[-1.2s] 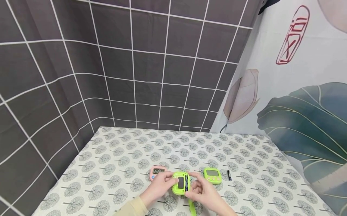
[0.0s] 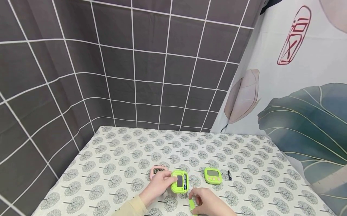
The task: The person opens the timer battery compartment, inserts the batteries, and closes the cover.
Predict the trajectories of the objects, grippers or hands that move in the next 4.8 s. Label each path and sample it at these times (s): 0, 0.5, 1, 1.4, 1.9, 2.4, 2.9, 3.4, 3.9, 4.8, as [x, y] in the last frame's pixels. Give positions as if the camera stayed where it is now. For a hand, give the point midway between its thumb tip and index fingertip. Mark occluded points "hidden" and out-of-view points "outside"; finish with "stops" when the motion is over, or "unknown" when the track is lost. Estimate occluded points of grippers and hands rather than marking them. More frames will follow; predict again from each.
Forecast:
green digital timer: [180, 181] [180, 182] [180, 183] [181, 184] [182, 185] [183, 187] [183, 188] [184, 187] stops
green battery cover: [192, 206] [194, 205] [192, 193] [191, 185] [189, 186] [189, 187] [190, 188] [190, 187] hidden hidden
left hand: [180, 179] [180, 179] [180, 180] [181, 180] [182, 181] [183, 184] [184, 184] stops
right hand: [193, 210] [194, 206] [192, 191] [192, 182] [191, 182] [191, 183] [191, 187] [191, 186] stops

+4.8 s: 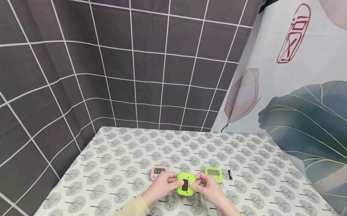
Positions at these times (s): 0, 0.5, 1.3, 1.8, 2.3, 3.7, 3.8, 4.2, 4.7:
right hand: [193, 185] [192, 185] [191, 187] [190, 190] [188, 191] [191, 188] [191, 189] [193, 189] [194, 185]

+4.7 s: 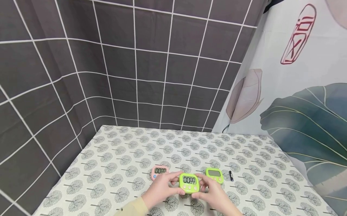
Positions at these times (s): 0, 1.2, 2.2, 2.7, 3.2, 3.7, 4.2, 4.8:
green digital timer: [189, 183] [188, 179] [188, 177] [189, 177] [188, 174] stops
left hand: [187, 183] [187, 185] [186, 185] [190, 179] [203, 179] [210, 179] stops
right hand: [195, 185] [194, 181] [195, 180] [203, 176] [219, 174] [222, 177] stops

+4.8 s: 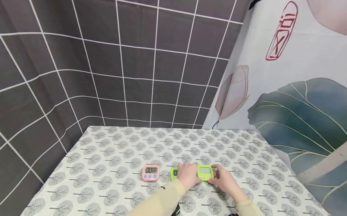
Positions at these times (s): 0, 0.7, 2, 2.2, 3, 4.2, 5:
green digital timer: [205, 172] [205, 174] [203, 170] [202, 170] [197, 169] [195, 175] [193, 173]
left hand: [203, 176] [203, 177] [202, 171] [200, 171] [195, 169] [194, 173] [196, 174]
right hand: [213, 175] [212, 177] [212, 168] [209, 169] [205, 170] [199, 178] [195, 183]

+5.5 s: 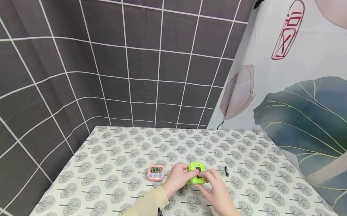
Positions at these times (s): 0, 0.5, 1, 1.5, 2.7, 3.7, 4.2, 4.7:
green digital timer: [197, 173] [197, 175] [196, 180] [194, 183] [194, 183] [192, 180] stops
left hand: [201, 172] [200, 174] [199, 178] [198, 182] [198, 181] [195, 178] stops
right hand: [199, 183] [205, 175] [201, 183] [201, 187] [202, 187] [200, 182] [202, 178] [204, 181]

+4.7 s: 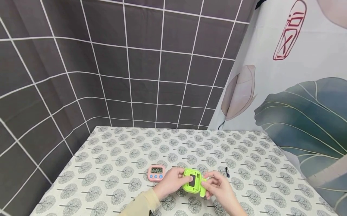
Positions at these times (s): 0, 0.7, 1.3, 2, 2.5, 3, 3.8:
green battery cover: [203, 188] [205, 200] [207, 206] stops
right hand: [205, 182] [204, 195] [205, 202] [208, 202] [218, 182] [227, 176] [230, 172]

